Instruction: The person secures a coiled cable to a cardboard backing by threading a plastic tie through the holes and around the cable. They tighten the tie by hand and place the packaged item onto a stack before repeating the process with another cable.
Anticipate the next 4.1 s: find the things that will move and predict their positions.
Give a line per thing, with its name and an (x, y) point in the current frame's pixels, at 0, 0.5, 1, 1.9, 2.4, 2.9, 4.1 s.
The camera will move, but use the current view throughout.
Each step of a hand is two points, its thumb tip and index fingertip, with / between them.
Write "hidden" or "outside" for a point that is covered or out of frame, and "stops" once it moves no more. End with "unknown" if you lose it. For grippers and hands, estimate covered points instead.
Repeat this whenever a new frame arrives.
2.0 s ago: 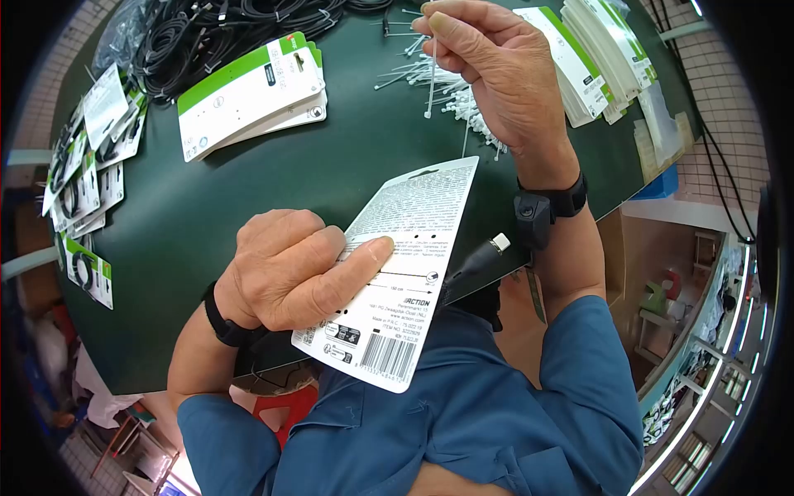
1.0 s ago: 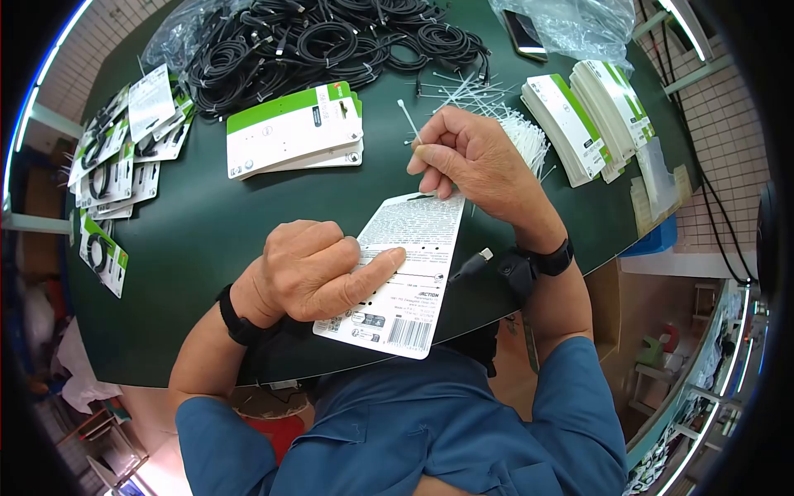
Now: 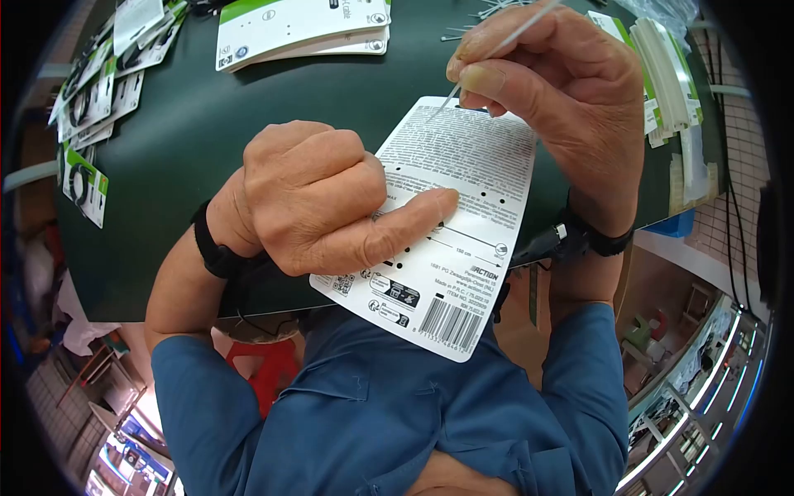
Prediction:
green and white card with coiled black cable: (440, 226) (431, 235) (433, 238) (359, 51) (328, 23) (311, 17) (333, 16)
white zip tie: (494, 53) (484, 100) (452, 139) (355, 137) (333, 107) (326, 116) (313, 146)
left hand: (379, 224)/(429, 195) (380, 231)/(438, 213) (383, 229)/(436, 204) (369, 84)/(344, 43) (310, 23)/(311, 18) (287, 15)/(287, 5) (327, 62)/(335, 34)
right hand: (465, 73)/(460, 55) (438, 146)/(435, 116) (422, 162)/(423, 143) (561, 3)/outside (375, 125)/(353, 104) (354, 148)/(346, 131) (347, 138)/(337, 123)

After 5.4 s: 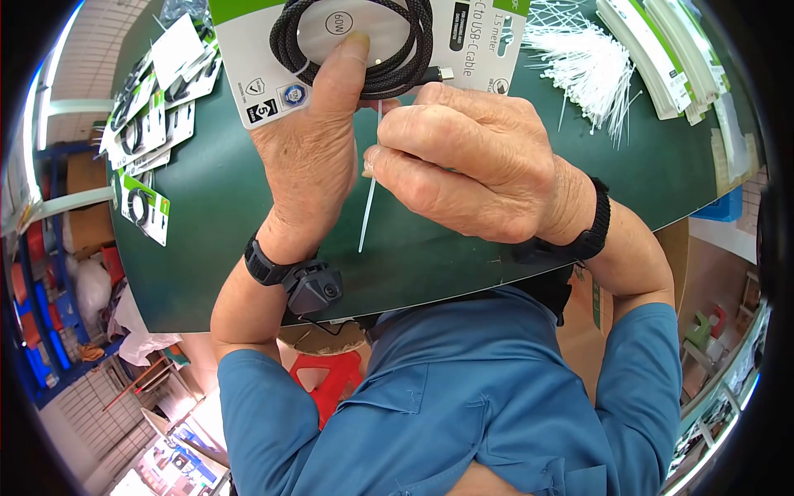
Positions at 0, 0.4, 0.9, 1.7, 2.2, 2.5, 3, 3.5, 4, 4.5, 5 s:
green and white card with coiled black cable: (370, 31) (372, 33) (377, 38) (389, 51) (390, 53) (390, 50) (374, 52) (373, 50) (377, 51) (381, 51) (402, 53)
white zip tie: (373, 174) (376, 178) (380, 189) (421, 61) (420, 68) (421, 113) (425, 118) (425, 118) (421, 118) (420, 125) (405, 126)
left hand: (368, 50)/(340, 32) (371, 55)/(345, 37) (370, 56)/(340, 34) (384, 88)/(409, 43) (392, 84)/(398, 34) (372, 91)/(383, 54) (382, 68)/(376, 45) (382, 65)/(379, 47) (388, 80)/(392, 54) (400, 82)/(402, 57) (397, 84)/(400, 45)
right hand: (392, 178)/(404, 165) (397, 182)/(407, 169) (402, 173)/(388, 161) (416, 71)/(409, 53) (433, 82)/(401, 65) (439, 106)/(403, 104) (431, 123)/(416, 112) (436, 114)/(409, 109) (429, 105)/(415, 101) (435, 98)/(409, 88) (425, 121)/(416, 103)

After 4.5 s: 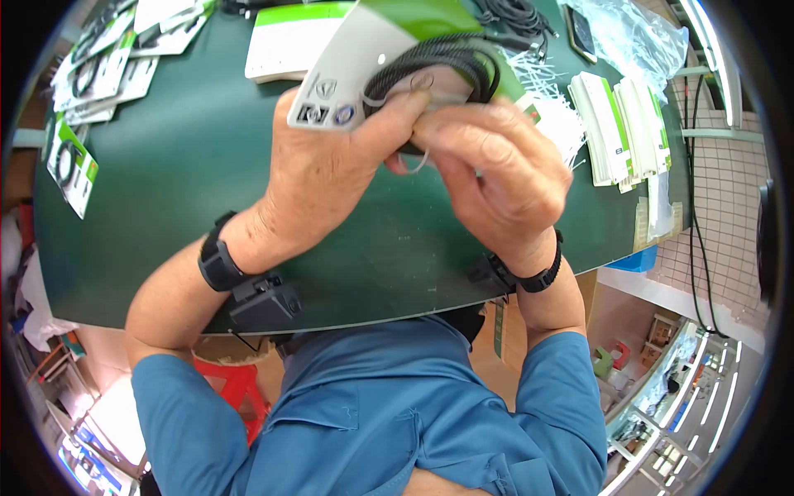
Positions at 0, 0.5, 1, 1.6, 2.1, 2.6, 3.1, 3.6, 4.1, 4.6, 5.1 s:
green and white card with coiled black cable: (409, 77) (434, 88) (442, 96) (450, 127) (459, 125) (455, 116) (455, 122) (456, 122) (446, 136) (445, 133) (455, 183)
white zip tie: (423, 159) (415, 157) (416, 165) (420, 185) (407, 172) (420, 168) (419, 170) (430, 178) (417, 183) (441, 162) (464, 142)
left hand: (416, 113)/(426, 90) (417, 114)/(438, 81) (421, 106)/(414, 75) (434, 134)/(425, 105) (446, 132)/(435, 96) (442, 125)/(436, 86) (432, 119)/(426, 89) (433, 131)/(430, 104) (423, 143)/(416, 113) (415, 136)/(412, 122) (455, 183)/(470, 153)
right hand: (437, 136)/(434, 125) (429, 156)/(437, 140) (549, 59)/(535, 50) (465, 148)/(455, 102) (408, 163)/(413, 111) (466, 145)/(431, 104) (464, 153)/(442, 99) (496, 143)/(464, 109) (451, 170)/(425, 105) (442, 145)/(431, 103) (467, 136)/(465, 139)

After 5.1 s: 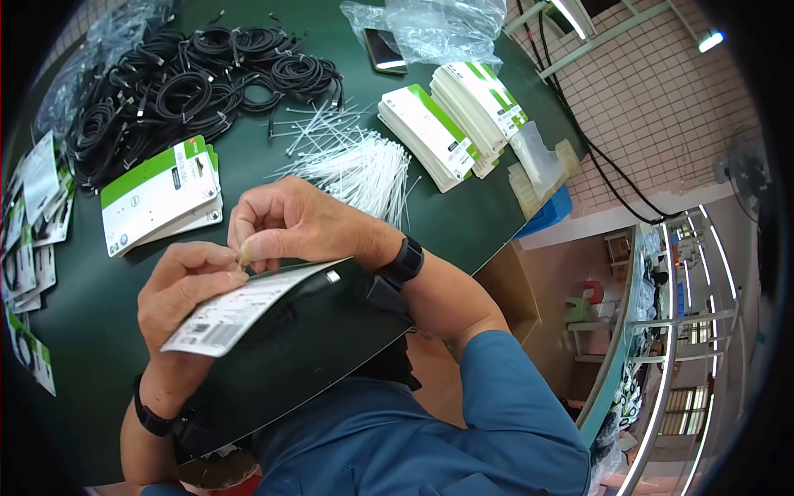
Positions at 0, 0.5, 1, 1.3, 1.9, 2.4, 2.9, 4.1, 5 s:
green and white card with coiled black cable: (242, 304) (272, 324) (282, 334) (281, 336) (282, 332) (276, 324) (210, 237) (215, 226) (255, 340)
white zip tie: (241, 264) (258, 273) (247, 268) (247, 270) (250, 263) (247, 263) (212, 276) (210, 259) (251, 258)
left hand: (247, 300)/(238, 277) (263, 319)/(260, 289) (267, 327)/(270, 295) (269, 318)/(268, 290) (264, 320)/(266, 291) (264, 324)/(251, 288) (198, 249)/(186, 216) (199, 254)/(200, 221) (257, 317)/(233, 300)
right hand: (245, 255)/(248, 255) (255, 265)/(259, 262) (244, 252)/(246, 251) (243, 249)/(251, 249) (246, 243)/(248, 240) (248, 237)/(251, 236) (268, 158)/(269, 165) (255, 206)/(252, 186) (251, 279)/(249, 270)

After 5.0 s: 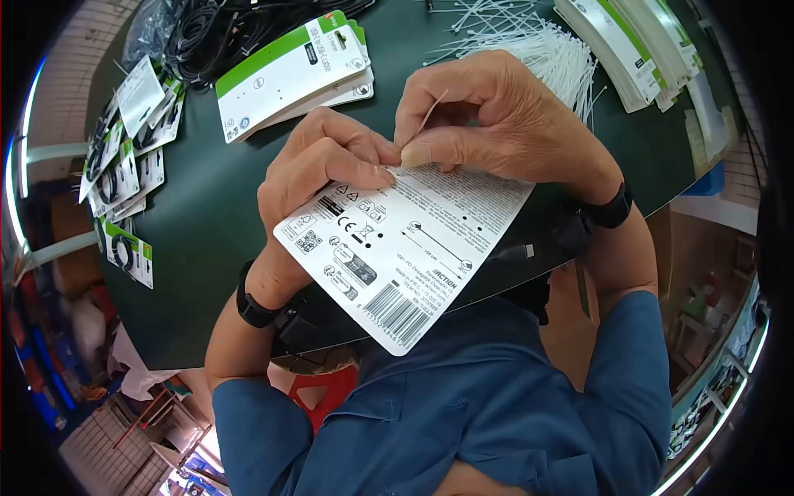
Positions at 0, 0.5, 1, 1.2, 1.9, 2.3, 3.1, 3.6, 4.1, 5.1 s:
green and white card with coiled black cable: (403, 242) (404, 247) (394, 249) (372, 184) (369, 98) (376, 88) (382, 135) (383, 128) (383, 128) (372, 137)
white zip tie: (416, 134) (405, 130) (416, 142) (382, 104) (376, 123) (374, 131) (384, 102) (382, 94) (379, 92) (362, 106)
left hand: (411, 212)/(383, 187) (404, 217)/(393, 190) (401, 207)/(374, 184) (373, 162)/(355, 147) (345, 124)/(349, 97) (336, 116)/(333, 84) (344, 149)/(367, 97) (339, 140)/(353, 113) (348, 129)/(353, 113) (343, 159)/(340, 134)
right hand: (413, 161)/(409, 150) (398, 149)/(406, 135) (407, 166)/(412, 151) (410, 114)/(406, 100) (424, 63)/(411, 42) (437, 58)/(418, 36) (408, 124)/(404, 100) (423, 119)/(437, 98) (423, 118)/(435, 99) (409, 129)/(417, 113)

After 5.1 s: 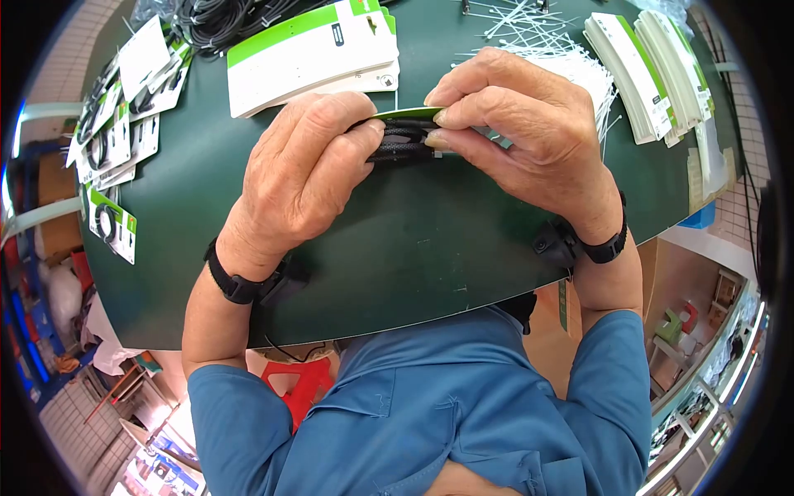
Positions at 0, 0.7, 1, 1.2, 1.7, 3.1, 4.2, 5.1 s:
green and white card with coiled black cable: (403, 134) (412, 130) (418, 131) (416, 134) (418, 135) (458, 189) (442, 175) (443, 174)
white zip tie: (396, 99) (399, 98) (401, 97) (400, 99) (402, 101) (450, 145) (435, 132) (432, 131)
white zip tie: hidden hidden hidden hidden (483, 57) (498, 78) (454, 38) (449, 59)
left hand: (364, 151)/(372, 126) (360, 152)/(367, 129) (357, 153)/(366, 129) (358, 152)/(366, 131) (358, 157)/(368, 135) (403, 200)/(412, 181) (390, 194)/(404, 173) (389, 187)/(405, 166)
right hand: (442, 132)/(458, 119) (490, 66)/(498, 52) (530, 48)/(531, 35) (522, 64)/(515, 40) (495, 55)/(501, 49) (503, 22)/(512, 27) (459, 75)/(449, 81) (445, 79)/(431, 80)

